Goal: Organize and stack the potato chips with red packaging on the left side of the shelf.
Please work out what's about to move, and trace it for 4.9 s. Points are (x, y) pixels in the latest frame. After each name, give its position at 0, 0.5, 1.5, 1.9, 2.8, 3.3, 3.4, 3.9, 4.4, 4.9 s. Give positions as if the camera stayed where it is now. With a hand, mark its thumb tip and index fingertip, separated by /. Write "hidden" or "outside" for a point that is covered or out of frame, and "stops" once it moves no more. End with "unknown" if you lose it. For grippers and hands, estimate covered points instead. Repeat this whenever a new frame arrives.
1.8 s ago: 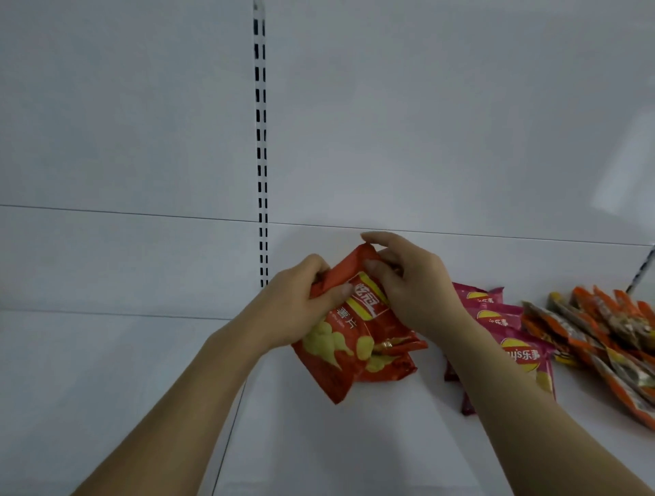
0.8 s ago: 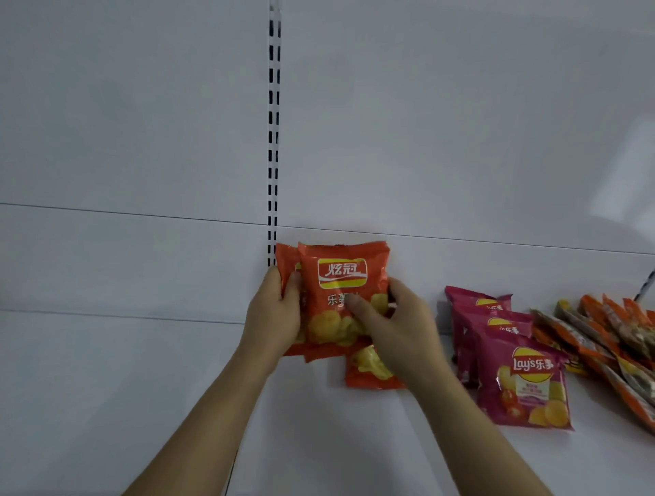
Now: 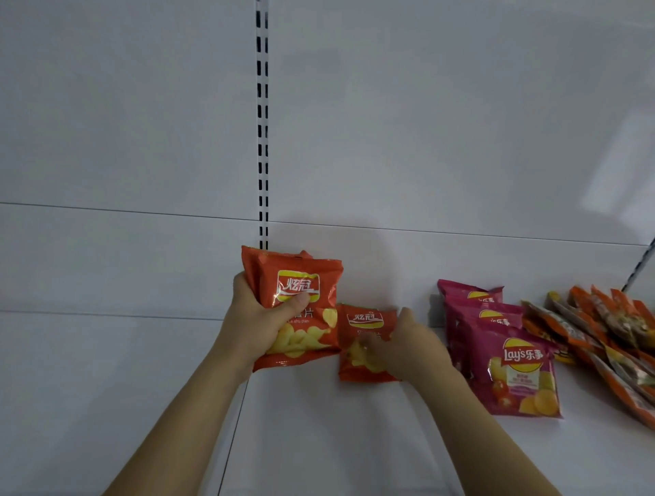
red potato chip bag: (256, 291) (238, 297) outside outside outside outside stops
red potato chip bag: (298, 309) (283, 319) hidden hidden outside outside outside outside outside outside
red potato chip bag: (366, 343) (368, 304) outside outside outside outside outside outside outside outside
left hand: (308, 291)/(271, 271) (298, 298)/(250, 277) outside/(26, 329) outside outside outside outside outside outside outside
right hand: (363, 333)/(393, 325) (371, 303)/(394, 269) (18, 382)/(64, 339) outside outside outside outside outside outside outside

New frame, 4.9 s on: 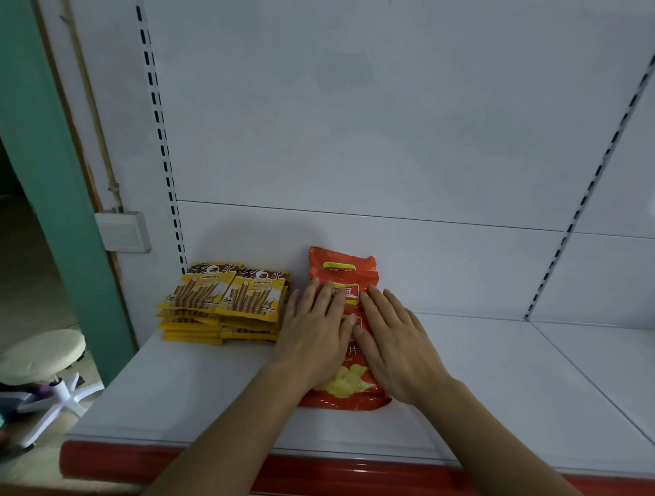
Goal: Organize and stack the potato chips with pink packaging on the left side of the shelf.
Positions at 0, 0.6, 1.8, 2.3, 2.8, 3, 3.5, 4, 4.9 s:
red potato chip bag: (348, 360) (333, 358) stops
left hand: (352, 312)/(342, 281) (433, 308)/(409, 266) outside outside outside outside outside outside outside
right hand: (357, 324)/(362, 288) (452, 334)/(472, 290) outside outside outside outside outside outside outside

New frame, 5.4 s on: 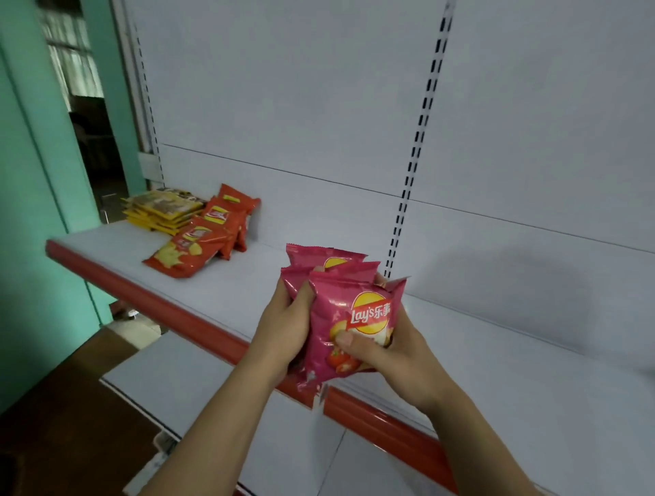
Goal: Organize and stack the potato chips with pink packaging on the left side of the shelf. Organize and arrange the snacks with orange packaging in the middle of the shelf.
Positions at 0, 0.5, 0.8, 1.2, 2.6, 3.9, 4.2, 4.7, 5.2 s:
pink Lay's chip bag: (322, 258) (267, 221) (282, 214) (284, 220) (282, 215) (282, 215) (282, 215) hidden hidden
pink Lay's chip bag: (317, 276) (268, 238) (288, 230) (294, 237) (303, 245) (290, 241) (290, 241) hidden hidden
pink Lay's chip bag: (351, 325) (256, 263) (265, 242) (258, 241) (245, 255) (214, 255) (214, 255) hidden hidden
left hand: (313, 268)/(320, 271) (226, 205)/(262, 227) (241, 184)/(270, 207) (250, 197)/(268, 216) (268, 224)/(261, 219) (273, 226)/(284, 208) (332, 261)/(343, 237) outside/(638, 353) outside
right hand: (339, 339)/(347, 299) (246, 270)/(266, 251) (249, 251)/(276, 234) (244, 248)/(267, 235) (259, 237)/(282, 229) (281, 243)/(323, 228) (349, 287)/(405, 267) outside outside

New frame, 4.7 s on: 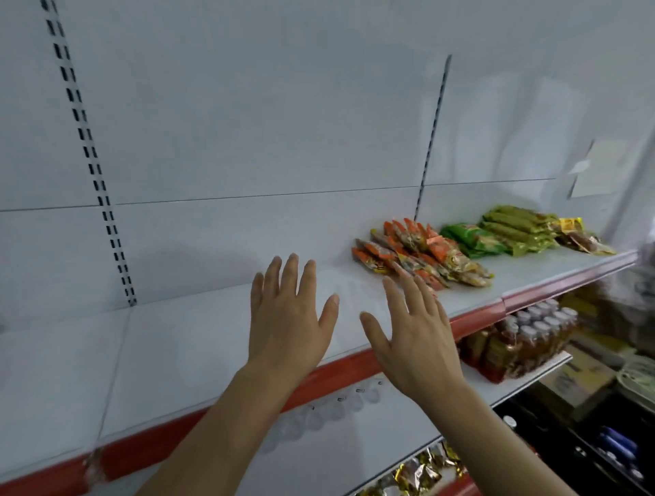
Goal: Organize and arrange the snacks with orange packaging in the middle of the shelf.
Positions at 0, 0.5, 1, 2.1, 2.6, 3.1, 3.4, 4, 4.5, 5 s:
small orange snack packet: hidden hidden hidden hidden hidden hidden hidden hidden (496, 246) (459, 252)
small orange snack packet: hidden hidden hidden hidden hidden hidden (465, 245) (451, 255) (450, 238) (449, 248)
small orange snack packet: hidden hidden hidden hidden (461, 272) (476, 245) (448, 242) (427, 250) (430, 240) (428, 244)
small orange snack packet: hidden hidden hidden (461, 227) (451, 243) (454, 231) hidden hidden hidden hidden
small orange snack packet: (446, 253) (446, 253) (443, 246) (445, 227) (425, 237) (442, 233) hidden hidden hidden hidden
left hand: (335, 288)/(310, 255) (437, 257)/(421, 246) (445, 248)/(432, 262) (459, 222)/(458, 225) (446, 228)/(438, 226) (465, 221)/(451, 220) (456, 233)/(432, 227) (434, 238)/(406, 231) (465, 226)/(422, 230) (453, 239)/(421, 234)
right hand: (366, 311)/(387, 277) (458, 264)/(469, 250) (454, 251)/(454, 240) (473, 242)/(450, 232) (464, 276)/(456, 274) (476, 241)/(476, 236) (474, 240)/(465, 238) (462, 258)/(457, 260) (466, 263)/(452, 242) (462, 264)/(455, 257)

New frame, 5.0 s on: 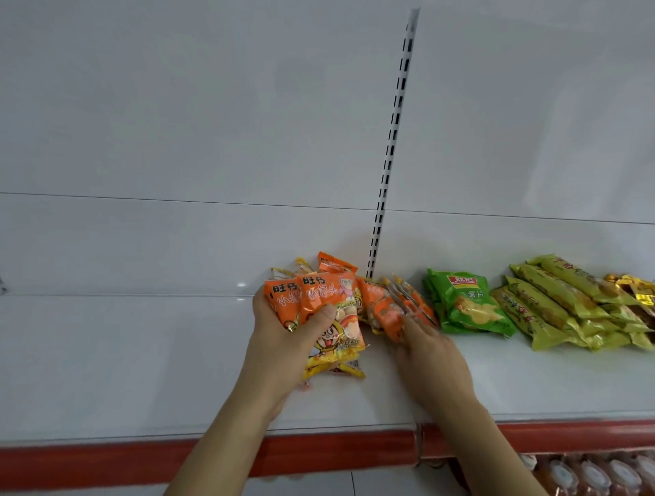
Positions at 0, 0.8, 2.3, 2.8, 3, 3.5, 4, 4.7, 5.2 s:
small orange snack packet: (394, 322) (135, 348) outside outside stops
small orange snack packet: (331, 317) (106, 342) outside outside outside outside outside outside outside
small orange snack packet: (287, 304) (63, 357) outside outside outside outside outside outside outside
left hand: (330, 305)/(293, 284) (127, 336)/(105, 320) outside outside outside outside outside outside outside
right hand: (399, 342)/(402, 325) (151, 372)/(144, 365) outside outside outside outside outside outside outside

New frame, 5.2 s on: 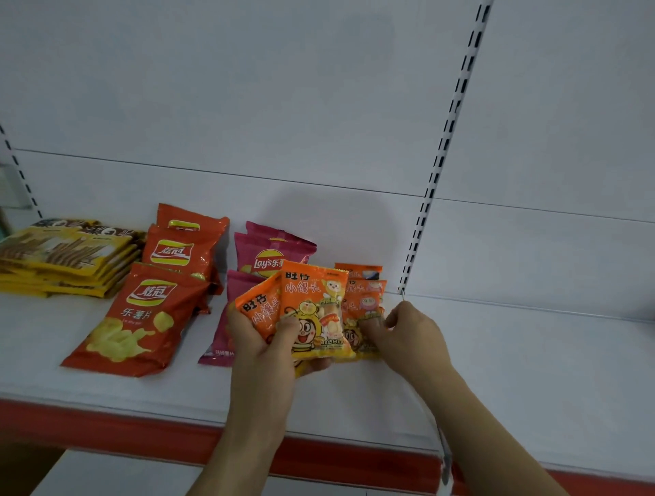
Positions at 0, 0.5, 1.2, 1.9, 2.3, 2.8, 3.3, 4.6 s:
small orange snack packet: (362, 319) (360, 303) (360, 303) (360, 303) (360, 303) (360, 303) hidden hidden
small orange snack packet: (314, 310) (365, 319) (360, 344) (363, 322) (363, 322) (363, 322) hidden hidden
small orange snack packet: (261, 310) (322, 326) (302, 343) (369, 378) (371, 387) (371, 387) hidden hidden
left hand: (290, 312)/(268, 290) (329, 318)/(310, 294) (274, 309)/(287, 317) (359, 356)/(342, 318) (365, 387)/(348, 357) (605, 417)/(537, 359) outside outside
right hand: (369, 317)/(390, 327) (379, 318)/(380, 327) (361, 332)/(381, 344) (382, 362)/(394, 393) (396, 368)/(418, 345) (649, 448)/(651, 398) outside outside

